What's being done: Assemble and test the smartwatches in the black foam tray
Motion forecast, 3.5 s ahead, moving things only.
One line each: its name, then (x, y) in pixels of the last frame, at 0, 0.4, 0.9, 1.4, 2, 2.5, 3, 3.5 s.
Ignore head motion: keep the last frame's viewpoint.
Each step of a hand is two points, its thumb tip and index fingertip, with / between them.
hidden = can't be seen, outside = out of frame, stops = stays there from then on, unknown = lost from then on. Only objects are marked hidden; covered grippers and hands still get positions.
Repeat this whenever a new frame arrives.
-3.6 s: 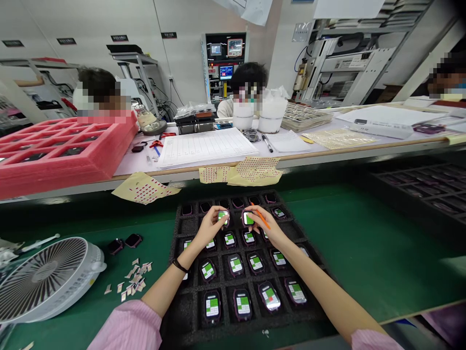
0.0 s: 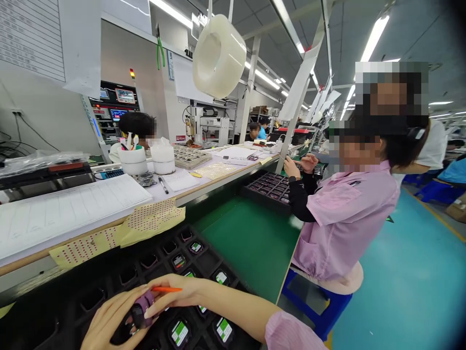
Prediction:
purple smartwatch body: (137, 315) (126, 324) (130, 312) (132, 313) (134, 312) (137, 305) (123, 319) (122, 319)
purple smartwatch body: (147, 304) (139, 312) (140, 303) (142, 305) (142, 304) (144, 298) (140, 301) (140, 302)
orange plastic stick tool: (166, 289) (163, 294) (180, 273) (177, 278) (175, 283) (182, 270) (168, 288) (169, 285)
right hand: (147, 323)/(137, 304) (142, 311)/(134, 303) (170, 261)/(160, 289) (165, 269)/(156, 297) (160, 275)/(149, 304) (173, 257)/(159, 283) (141, 311)/(165, 290) (145, 297)/(165, 290)

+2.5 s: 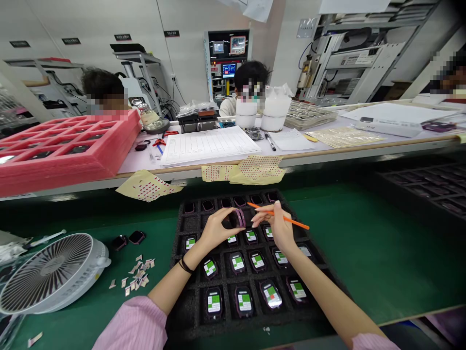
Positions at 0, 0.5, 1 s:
orange plastic stick tool: (278, 216) (260, 222) (261, 221)
right hand: (273, 202)/(255, 214) (241, 224)/(255, 222) (245, 218)/(256, 222)

